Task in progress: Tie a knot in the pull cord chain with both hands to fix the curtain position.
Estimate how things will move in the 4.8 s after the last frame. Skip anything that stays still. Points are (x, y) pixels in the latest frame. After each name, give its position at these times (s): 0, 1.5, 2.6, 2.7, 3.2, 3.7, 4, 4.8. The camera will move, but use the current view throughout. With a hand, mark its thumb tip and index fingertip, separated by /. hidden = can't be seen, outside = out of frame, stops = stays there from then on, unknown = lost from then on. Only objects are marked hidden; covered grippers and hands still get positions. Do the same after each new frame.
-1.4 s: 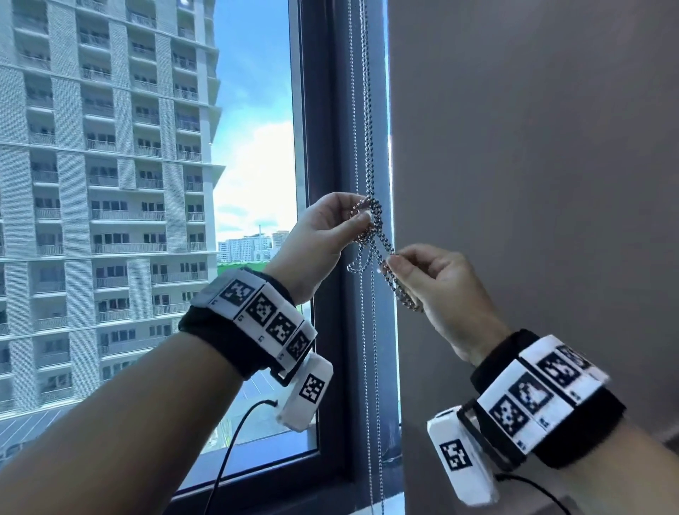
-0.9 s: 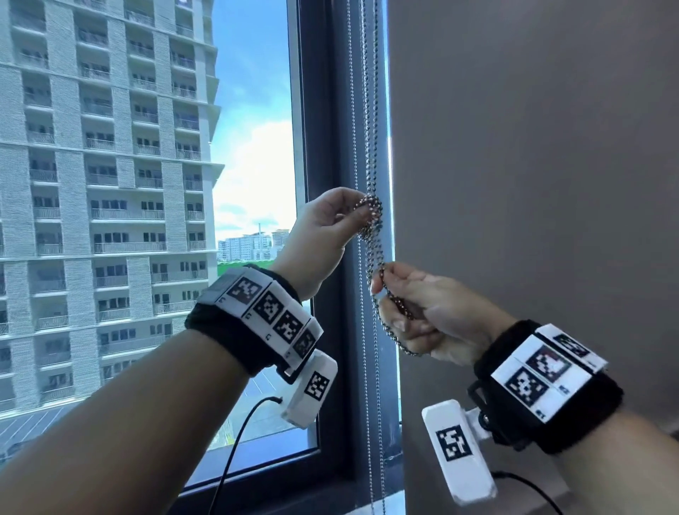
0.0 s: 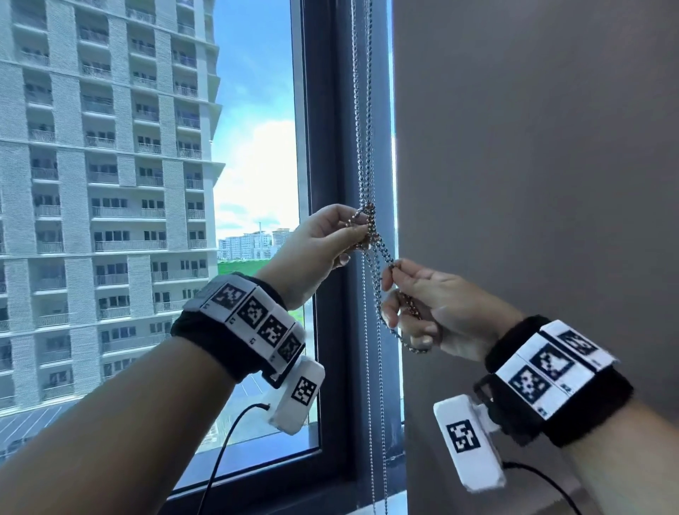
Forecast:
metal beaded pull cord chain: (367, 228) (379, 264) (387, 208) (390, 208) (398, 205) (393, 201) (389, 202) (408, 206)
left hand: (364, 231)/(367, 229) (392, 270)/(393, 275) (377, 204)/(374, 200) (377, 201)/(372, 200) (387, 204)/(383, 203) (384, 196)/(385, 201) (377, 196)/(379, 202) (381, 181)/(386, 188)
right hand: (391, 270)/(388, 287) (404, 265)/(404, 280) (383, 210)/(373, 202) (387, 208)/(379, 199) (390, 211)/(393, 197) (390, 200)/(388, 197) (388, 197)/(394, 200) (425, 221)/(407, 242)

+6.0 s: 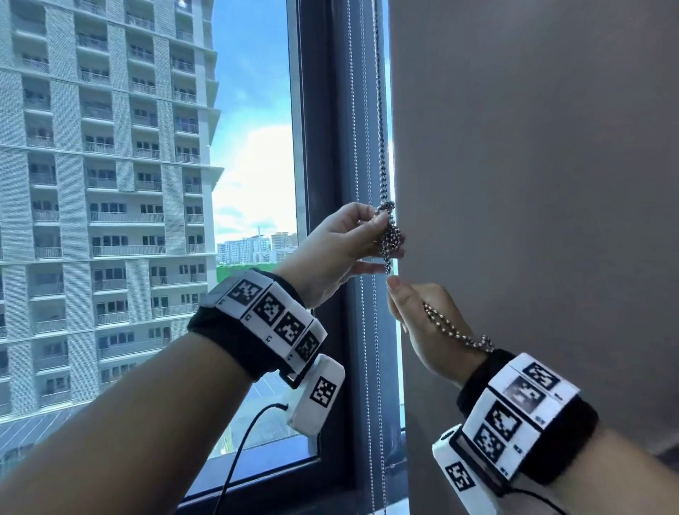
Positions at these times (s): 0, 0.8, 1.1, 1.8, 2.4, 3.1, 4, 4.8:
metal beaded pull cord chain: (389, 231) (378, 220) (389, 219) (380, 163) (352, 192) (348, 195) (361, 190) (390, 188)
left hand: (385, 217)/(386, 224) (386, 209)/(381, 192) (358, 205)/(402, 183) (395, 172)/(397, 169) (341, 187)/(349, 171) (344, 190)/(347, 192) (362, 180)/(364, 188) (375, 182)/(373, 195)
right hand: (390, 277)/(410, 319) (363, 369)/(358, 354) (389, 344)/(389, 363) (437, 234)/(448, 217) (373, 193)/(364, 183) (355, 191)/(346, 179) (370, 179)/(368, 180) (431, 174)/(397, 172)

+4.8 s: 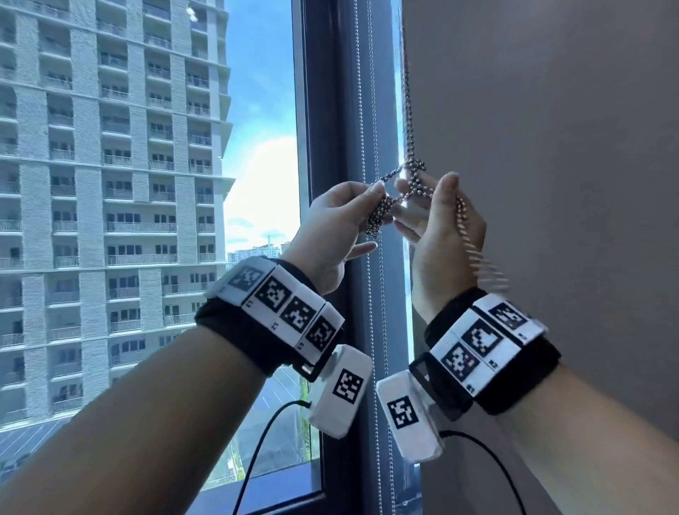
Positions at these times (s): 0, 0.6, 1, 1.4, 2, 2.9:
metal beaded pull cord chain: (401, 193) (380, 199) (397, 206) (393, 212) (394, 241) (398, 239)
left hand: (384, 187)/(382, 202) (374, 195)/(372, 210) (389, 197)/(388, 200) (396, 210)/(393, 207) (396, 227)/(395, 216) (334, 280)/(333, 267)
right hand: (450, 177)/(409, 175) (421, 223)/(395, 241) (392, 277)/(406, 317) (381, 286)/(401, 316) (402, 319)/(373, 301) (393, 375)/(362, 309)

